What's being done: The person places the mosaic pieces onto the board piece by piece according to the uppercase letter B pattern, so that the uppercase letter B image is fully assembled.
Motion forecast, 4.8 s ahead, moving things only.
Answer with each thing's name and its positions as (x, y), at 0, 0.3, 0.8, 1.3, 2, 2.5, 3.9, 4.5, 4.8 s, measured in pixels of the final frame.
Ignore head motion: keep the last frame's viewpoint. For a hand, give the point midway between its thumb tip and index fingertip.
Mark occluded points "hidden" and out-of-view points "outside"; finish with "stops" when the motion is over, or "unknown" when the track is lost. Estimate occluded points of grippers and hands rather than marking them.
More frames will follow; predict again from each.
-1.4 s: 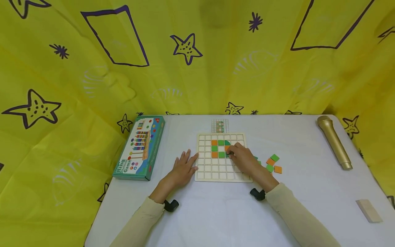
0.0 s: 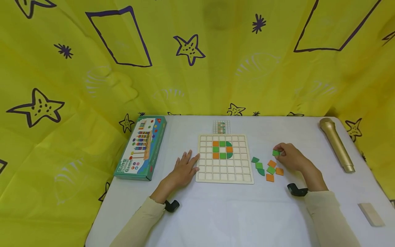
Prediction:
green square tile: (276, 153) (272, 150) (260, 148) (234, 153) (216, 161) stops
orange square tile: (272, 164) (272, 164) (272, 164) (272, 164) (272, 164) (272, 164) (272, 161) (270, 157) (267, 154)
right hand: (279, 154) (275, 151) (263, 148) (236, 152) (220, 165) (219, 166) (275, 162) (272, 157) (270, 154)

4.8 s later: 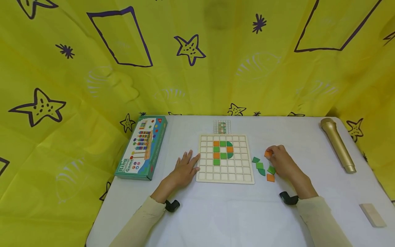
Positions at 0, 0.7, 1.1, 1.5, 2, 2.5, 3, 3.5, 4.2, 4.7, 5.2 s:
orange square tile: (268, 154) (242, 155) (227, 162) stops
dark green quarter-circle tile: (256, 160) (256, 160) (256, 160) (256, 160) (256, 160) (256, 160) (256, 160) (254, 158) (255, 154) (256, 156) (237, 161)
right hand: (270, 155) (245, 154) (228, 163) (226, 165) (227, 165) (241, 159) (258, 160) (255, 158) (257, 154) (257, 156) (239, 161)

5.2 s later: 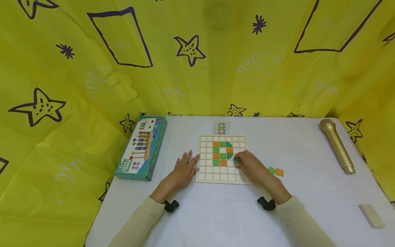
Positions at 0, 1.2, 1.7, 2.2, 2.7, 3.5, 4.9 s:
orange square tile: (280, 172) (280, 172) (280, 170) (279, 168) (272, 159) (230, 162) (216, 169)
right hand: (238, 162) (238, 163) (273, 164) (284, 170) (275, 160) (233, 162) (237, 166)

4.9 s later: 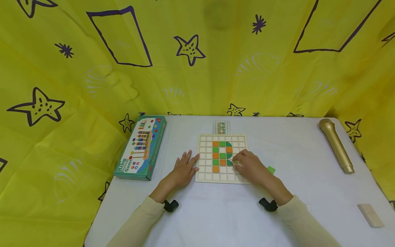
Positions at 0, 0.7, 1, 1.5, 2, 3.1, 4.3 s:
green square tile: hidden (261, 161) (260, 159) (258, 161) (240, 164) (230, 169) (230, 169)
right hand: (237, 166) (263, 161) (262, 161) (261, 163) (242, 164) (238, 173) (271, 172)

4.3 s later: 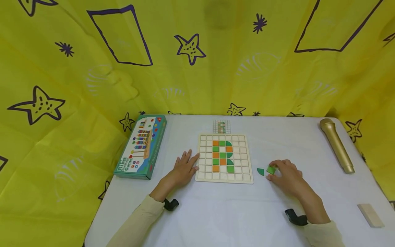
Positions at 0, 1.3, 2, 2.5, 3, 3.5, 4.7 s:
green square tile: (271, 170) (269, 166) (253, 157) (220, 172) (215, 175) stops
right hand: (271, 172) (272, 167) (256, 159) (222, 174) (218, 179) (222, 180) (276, 175)

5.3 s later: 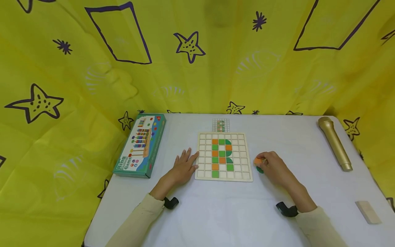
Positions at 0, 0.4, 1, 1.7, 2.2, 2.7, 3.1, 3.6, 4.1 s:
orange square tile: (258, 162) (232, 171) (223, 174) stops
dark green quarter-circle tile: (260, 169) (260, 169) (260, 169) (260, 169) (260, 169) (260, 169) (258, 169) (251, 170) (231, 174)
right hand: (261, 162) (233, 171) (226, 177) (240, 174) (262, 172) (260, 171) (260, 173) (253, 173) (233, 178)

